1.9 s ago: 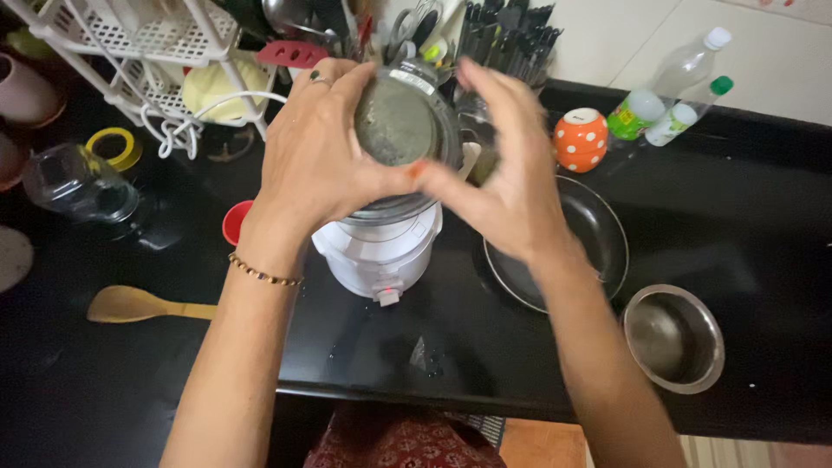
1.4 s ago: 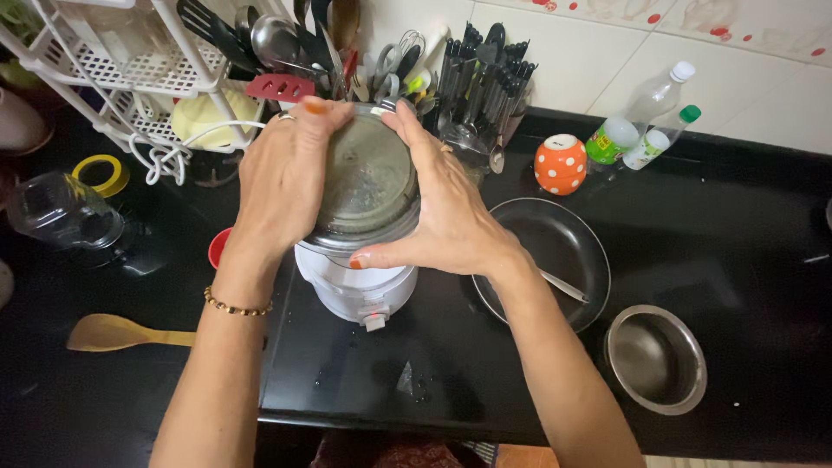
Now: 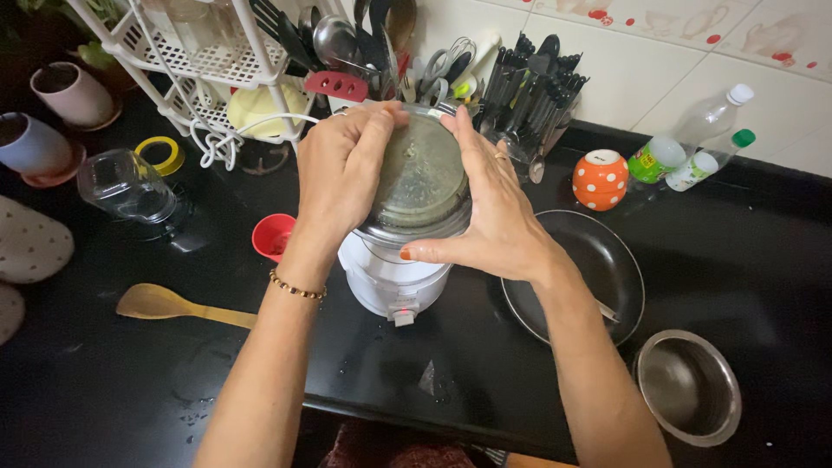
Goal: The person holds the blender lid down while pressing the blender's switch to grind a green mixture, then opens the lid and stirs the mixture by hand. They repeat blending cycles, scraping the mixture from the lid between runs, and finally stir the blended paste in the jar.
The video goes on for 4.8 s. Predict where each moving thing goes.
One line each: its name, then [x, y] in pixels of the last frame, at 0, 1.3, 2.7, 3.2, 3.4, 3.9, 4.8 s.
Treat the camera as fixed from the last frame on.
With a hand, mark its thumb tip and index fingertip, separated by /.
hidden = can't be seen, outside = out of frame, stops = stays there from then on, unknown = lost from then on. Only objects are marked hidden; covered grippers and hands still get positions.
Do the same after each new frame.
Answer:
left hand: [382, 110]/[399, 122] [365, 87]/[396, 114] [373, 120]/[396, 112] [364, 119]/[396, 115] [348, 99]/[397, 116] [352, 94]/[396, 109] [367, 90]/[399, 110]

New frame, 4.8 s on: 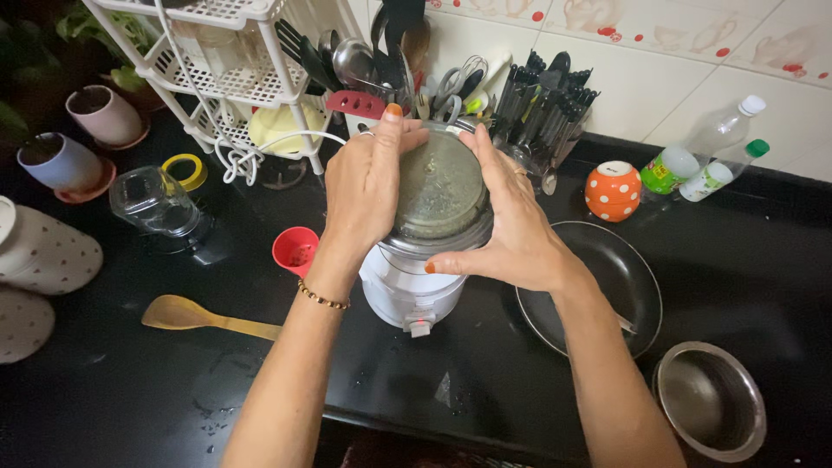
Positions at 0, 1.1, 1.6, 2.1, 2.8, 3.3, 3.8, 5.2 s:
left hand: [389, 112]/[416, 129] [412, 129]/[415, 154] [413, 135]/[413, 162] [418, 138]/[419, 163] [400, 140]/[420, 140] [385, 138]/[418, 138] stops

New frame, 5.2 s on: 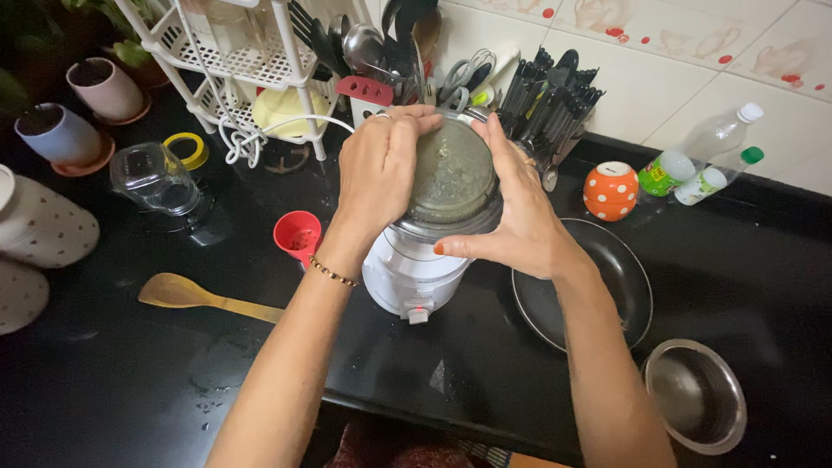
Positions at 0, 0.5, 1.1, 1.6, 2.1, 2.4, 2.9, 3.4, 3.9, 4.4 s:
left hand: [403, 122]/[433, 124] [433, 133]/[442, 126] [464, 161]/[466, 119] [473, 207]/[466, 121] [474, 180]/[451, 126] [449, 147]/[451, 122] [440, 140]/[445, 121] [413, 122]/[442, 124] [429, 128]/[444, 126] [430, 127]/[444, 125]
right hand: [445, 254]/[498, 110] [443, 242]/[495, 106] [448, 259]/[482, 108] [439, 250]/[484, 110] [455, 218]/[490, 149] [453, 238]/[489, 155] [453, 240]/[491, 184] stops

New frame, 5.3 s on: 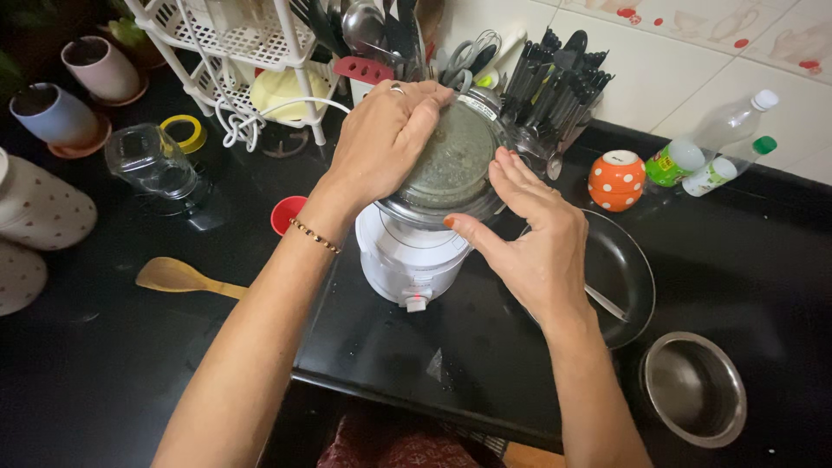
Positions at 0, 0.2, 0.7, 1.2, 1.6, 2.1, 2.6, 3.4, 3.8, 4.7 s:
left hand: [429, 103]/[443, 106] [431, 105]/[443, 107] [434, 106]/[446, 105] [435, 108]/[444, 105] [435, 119]/[445, 102] [434, 117]/[446, 101] [434, 118]/[447, 102] [484, 196]/[472, 104] [486, 195]/[469, 101] [484, 193]/[465, 95]
right hand: [455, 224]/[495, 167] [457, 222]/[494, 166] [456, 224]/[495, 172] [455, 225]/[495, 172] [454, 226]/[494, 171] [456, 226]/[495, 170] [452, 224]/[494, 167] [412, 313]/[427, 320] stops

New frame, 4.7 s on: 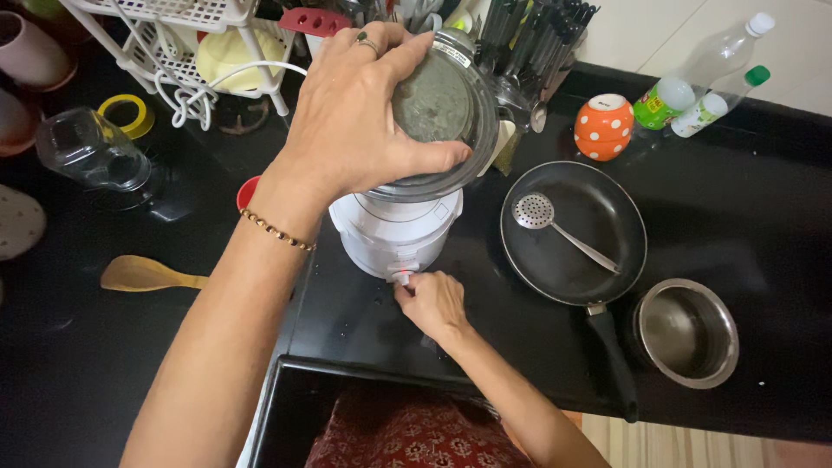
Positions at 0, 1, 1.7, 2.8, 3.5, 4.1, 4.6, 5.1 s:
clear domed blender lid: [417, 113] [416, 113] [414, 115] [410, 44] outside outside outside outside
left hand: [453, 155]/[419, 38] [453, 155]/[417, 37] [449, 158]/[416, 39] [433, 105]/outside outside outside outside outside
right hand: [398, 286]/[409, 293] [396, 285]/[407, 288] [526, 141]/[531, 146] [515, 95]/[505, 75] [410, 34]/[353, 102] [477, 185]/[424, 152] [403, 193]/[389, 191] [512, 80]/[406, 36]

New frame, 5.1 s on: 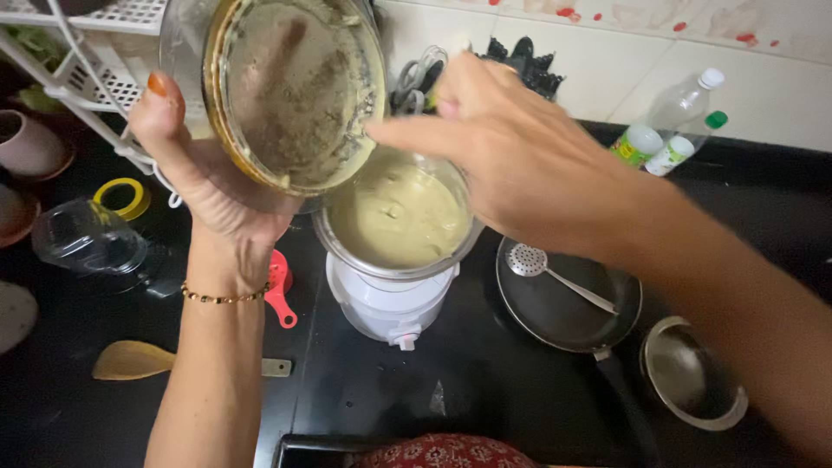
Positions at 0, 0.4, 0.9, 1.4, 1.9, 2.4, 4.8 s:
clear domed blender lid: [279, 88] [305, 88] [332, 108] [336, 114] [365, 126] [348, 118] [438, 172]
left hand: [146, 101]/[259, 17] [210, 142]/[270, 53] [261, 160]/[283, 58] [240, 159]/[308, 70] [312, 170]/[368, 35] [294, 143]/[342, 33] [464, 226]/[453, 137]
right hand: [485, 164]/[388, 137] [400, 207]/[330, 156] [420, 184]/[363, 140] [453, 123]/[386, 109] [393, 195]/[358, 185] [414, 167]/[363, 109] [645, 368]/[648, 358]

